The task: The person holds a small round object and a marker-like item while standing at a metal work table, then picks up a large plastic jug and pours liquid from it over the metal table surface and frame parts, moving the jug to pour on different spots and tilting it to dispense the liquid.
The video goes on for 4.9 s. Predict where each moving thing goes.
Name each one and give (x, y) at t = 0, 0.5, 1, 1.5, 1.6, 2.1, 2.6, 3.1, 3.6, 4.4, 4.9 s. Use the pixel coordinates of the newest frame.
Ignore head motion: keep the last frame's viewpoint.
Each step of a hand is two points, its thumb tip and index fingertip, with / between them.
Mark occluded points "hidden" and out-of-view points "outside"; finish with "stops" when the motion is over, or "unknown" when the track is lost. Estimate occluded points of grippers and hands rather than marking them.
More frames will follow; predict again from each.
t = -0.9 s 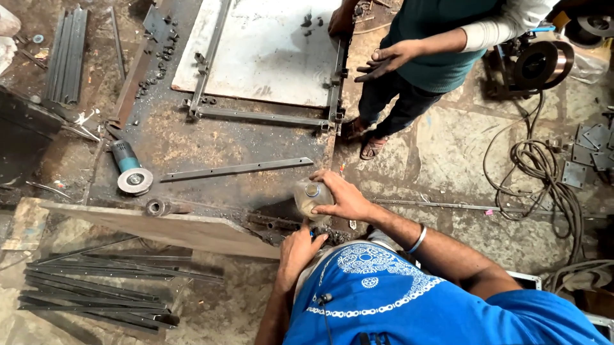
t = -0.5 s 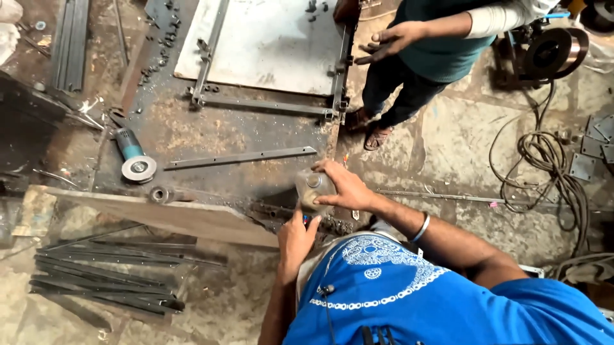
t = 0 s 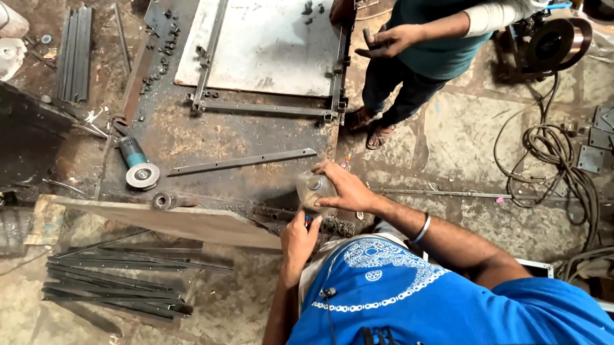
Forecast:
clear plastic bottle: (313, 191) (305, 183) (300, 201) (290, 205) (292, 205) (293, 195) (288, 180) (302, 149) (319, 150) (318, 142) (320, 144)
small blue bottle cap: (309, 222) (300, 212) (311, 236) (309, 236) (310, 244) hidden hidden hidden hidden hidden hidden
left hand: (320, 217)/(303, 202) (312, 211)/(298, 207) (320, 235)/(305, 222) (320, 237)/(299, 227) (322, 242)/(301, 231) (326, 243)/(307, 235) (362, 205)/(358, 193) (484, 207)/(489, 186) (355, 210)/(348, 196) (302, 253)/(294, 242) (300, 231)/(291, 220)
right hand: (317, 204)/(315, 173) (310, 201)/(307, 168) (309, 207)/(302, 175) (299, 214)/(285, 185) (299, 212)/(285, 184) (299, 206)/(287, 177) (298, 194)/(286, 166) (305, 172)/(304, 139) (321, 166)/(323, 137) (318, 152)/(325, 122) (321, 152)/(327, 123)

